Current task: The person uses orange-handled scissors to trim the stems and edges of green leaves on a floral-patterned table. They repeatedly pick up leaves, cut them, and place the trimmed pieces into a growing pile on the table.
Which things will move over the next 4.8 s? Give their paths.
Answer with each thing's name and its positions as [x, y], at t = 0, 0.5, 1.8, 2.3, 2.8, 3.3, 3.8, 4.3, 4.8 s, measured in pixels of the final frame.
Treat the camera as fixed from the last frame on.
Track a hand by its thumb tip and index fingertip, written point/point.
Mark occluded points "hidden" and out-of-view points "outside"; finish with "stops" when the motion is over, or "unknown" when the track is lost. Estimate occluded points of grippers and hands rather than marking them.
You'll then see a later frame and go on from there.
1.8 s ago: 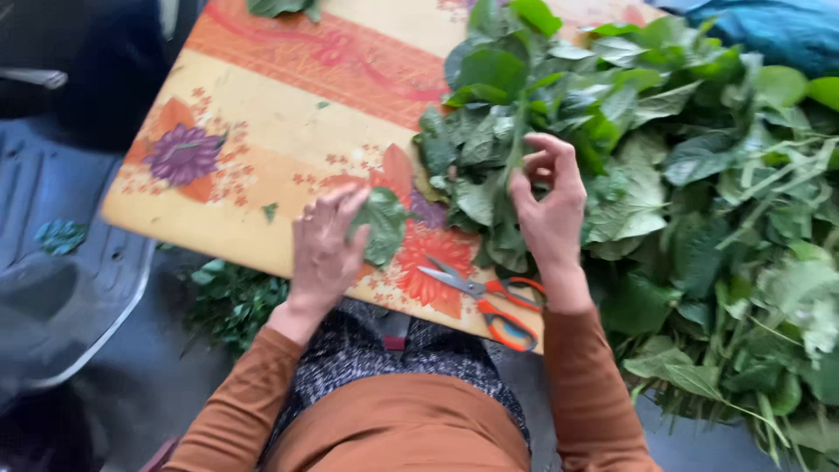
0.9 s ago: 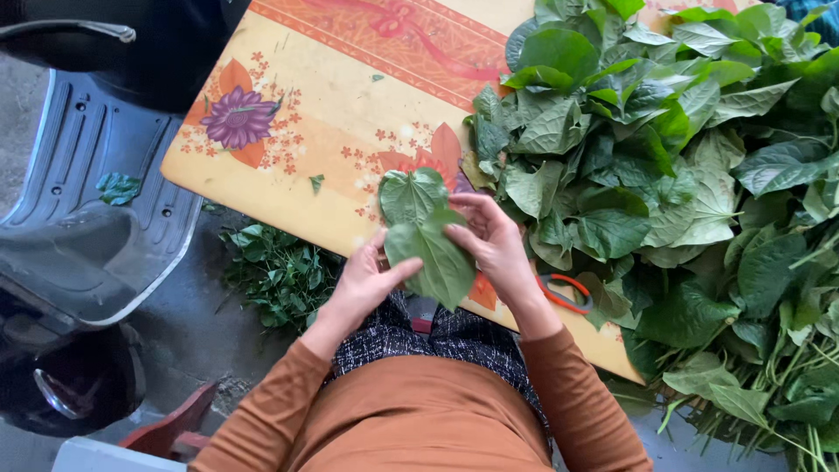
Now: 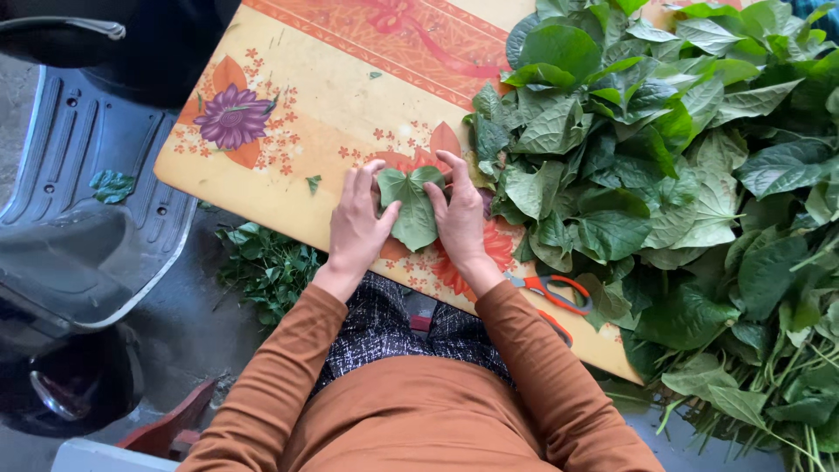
smooth heart-shaped green leaf: [410, 206] [429, 200] [429, 200] hidden hidden hidden hidden hidden hidden
pale veined heart-shaped leaf: hidden hidden [449, 216] [409, 201] [407, 200] [409, 199] [409, 200] [409, 200] [415, 203]
left hand: [394, 205]/[384, 165] [421, 230]/[422, 206] [437, 225]/[434, 173] [398, 208]/[384, 170] [392, 201]/[380, 165] [390, 200]/[381, 167] [394, 199]/[383, 162] [397, 203]/[389, 169] [401, 203]/[405, 198]
right hand: [425, 184]/[438, 151] [447, 184]/[459, 154] [472, 207]/[485, 167] [428, 193]/[439, 159] stops

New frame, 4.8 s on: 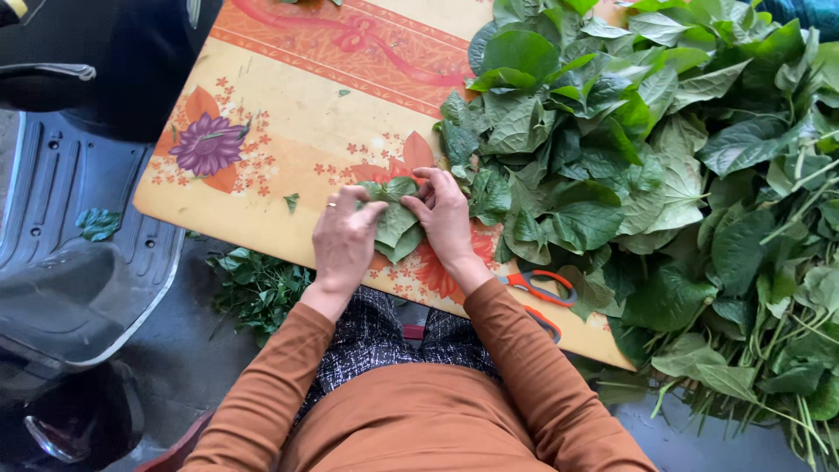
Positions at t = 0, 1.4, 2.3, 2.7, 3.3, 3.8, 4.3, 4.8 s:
curled green leaf: hidden [531, 221] [401, 282] [388, 233] [384, 212] [388, 211] [384, 207] hidden
left hand: [377, 214]/[381, 208] [400, 243]/[385, 198] [400, 268]/[389, 227] [385, 227]/[366, 189] [377, 206]/[359, 167] [377, 212]/[383, 209] [379, 243]/[380, 214] [386, 213]/[374, 186]
right hand: [401, 198]/[414, 172] [517, 229]/[538, 200] [403, 269]/[419, 218] [406, 216]/[417, 181] [408, 190]/[410, 167] [408, 187]/[415, 161] [388, 234]/[383, 208] [386, 245]/[391, 177]

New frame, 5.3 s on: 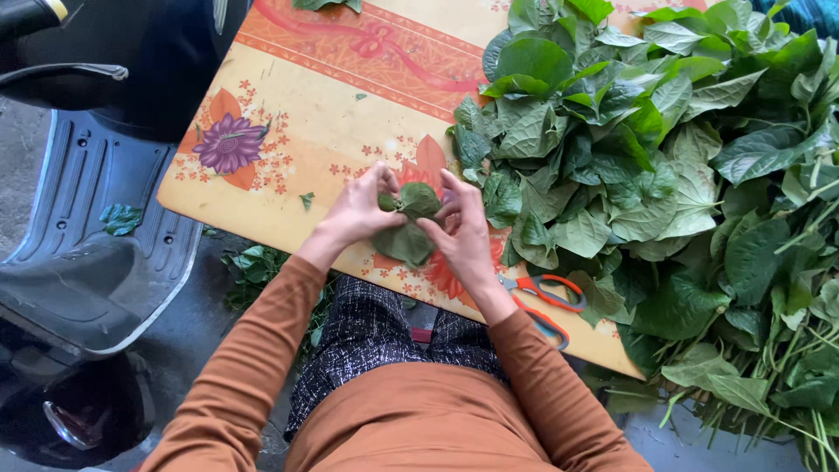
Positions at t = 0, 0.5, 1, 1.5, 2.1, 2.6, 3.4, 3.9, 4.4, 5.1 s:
orange-handled scissors: [523, 290] [523, 290] [523, 290] [511, 301] [460, 289] [444, 274] [447, 268] [450, 270] [464, 246] [478, 208]
small stack of heart-shaped green leaves: [408, 223] [414, 236] [406, 224] [400, 214] [381, 209] [375, 207] [384, 213] [394, 226] [414, 278] [402, 216]
left hand: [404, 220]/[397, 190] [419, 231]/[406, 195] [403, 217]/[391, 193] [396, 209]/[396, 196] [380, 199]/[374, 184] [378, 200]/[372, 181] [385, 203]/[380, 187] [397, 218]/[394, 202] [426, 286]/[436, 217] [411, 219]/[404, 202]
right hand: [414, 223]/[444, 168] [447, 193]/[468, 161] [533, 328]/[537, 286] [521, 340]/[525, 290] [444, 311]/[441, 270] [429, 296]/[424, 265] [431, 283]/[430, 266] [433, 279]/[433, 268] [428, 252]/[435, 224] [434, 226]/[468, 197]

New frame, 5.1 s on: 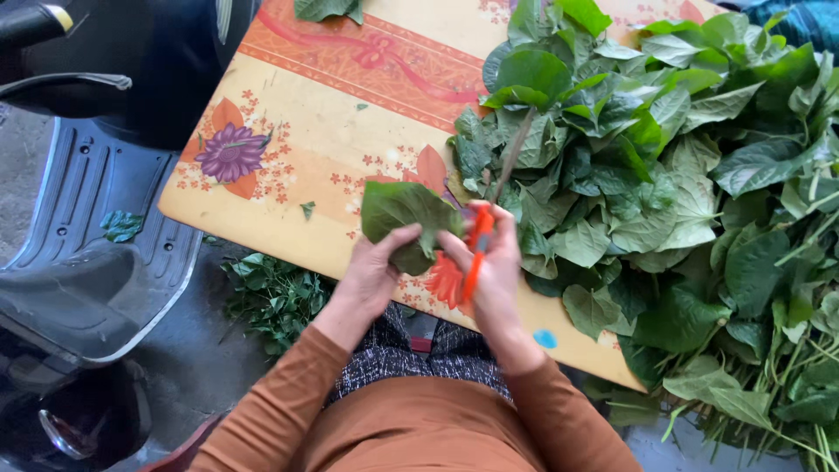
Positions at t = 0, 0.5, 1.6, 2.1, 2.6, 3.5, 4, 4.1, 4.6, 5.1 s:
orange-handled scissors: [485, 216] [464, 291] [459, 270] [440, 274] [441, 279] [579, 288] [582, 304] stops
small stack of heart-shaped green leaves: [409, 223] [389, 198] [397, 209] [302, 38] outside [335, 26] stops
pointed light green leaf: hidden hidden hidden hidden hidden [531, 59] [429, 205] [416, 222] [417, 247] [417, 247]
left hand: [417, 226]/[410, 209] [398, 206]/[394, 181] [405, 220]/[401, 198] [305, 50]/[308, 47] [334, 0]/outside [494, 79]/[485, 76] [398, 181]/[391, 173] [390, 207]/[375, 190] [425, 258]/[421, 229] [420, 255]/[416, 230]
right hand: [441, 234]/[475, 205] [444, 318]/[449, 271] [436, 287]/[446, 276] [460, 288]/[415, 293] [454, 295]/[416, 291] [586, 297]/[604, 256] [446, 191]/[467, 149] [428, 211]/[450, 159] [499, 165]/[507, 145] [537, 126]/[549, 117]

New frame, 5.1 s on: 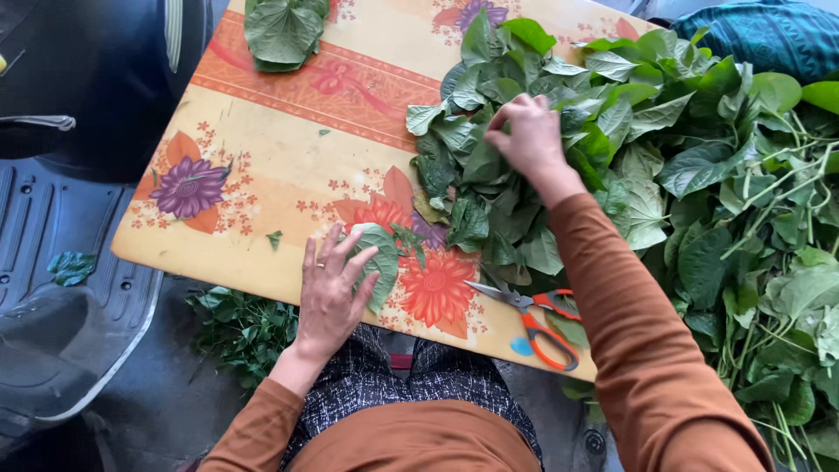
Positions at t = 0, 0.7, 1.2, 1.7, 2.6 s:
orange-handled scissors: [531, 312] [531, 312] [531, 312] [513, 313] [440, 332]
large wrinkled green leaf: [488, 155] [388, 230] [393, 241] [378, 246] [365, 205]
left hand: [380, 273]/[374, 250] [372, 217]/[367, 215] [344, 228]/[350, 232] [369, 251]/[365, 229] [370, 225]/[346, 200]
right hand: [486, 139]/[495, 130] [434, 205]/[408, 178] [427, 220]/[439, 180] [535, 332]/[541, 300] [438, 354]/[431, 324]

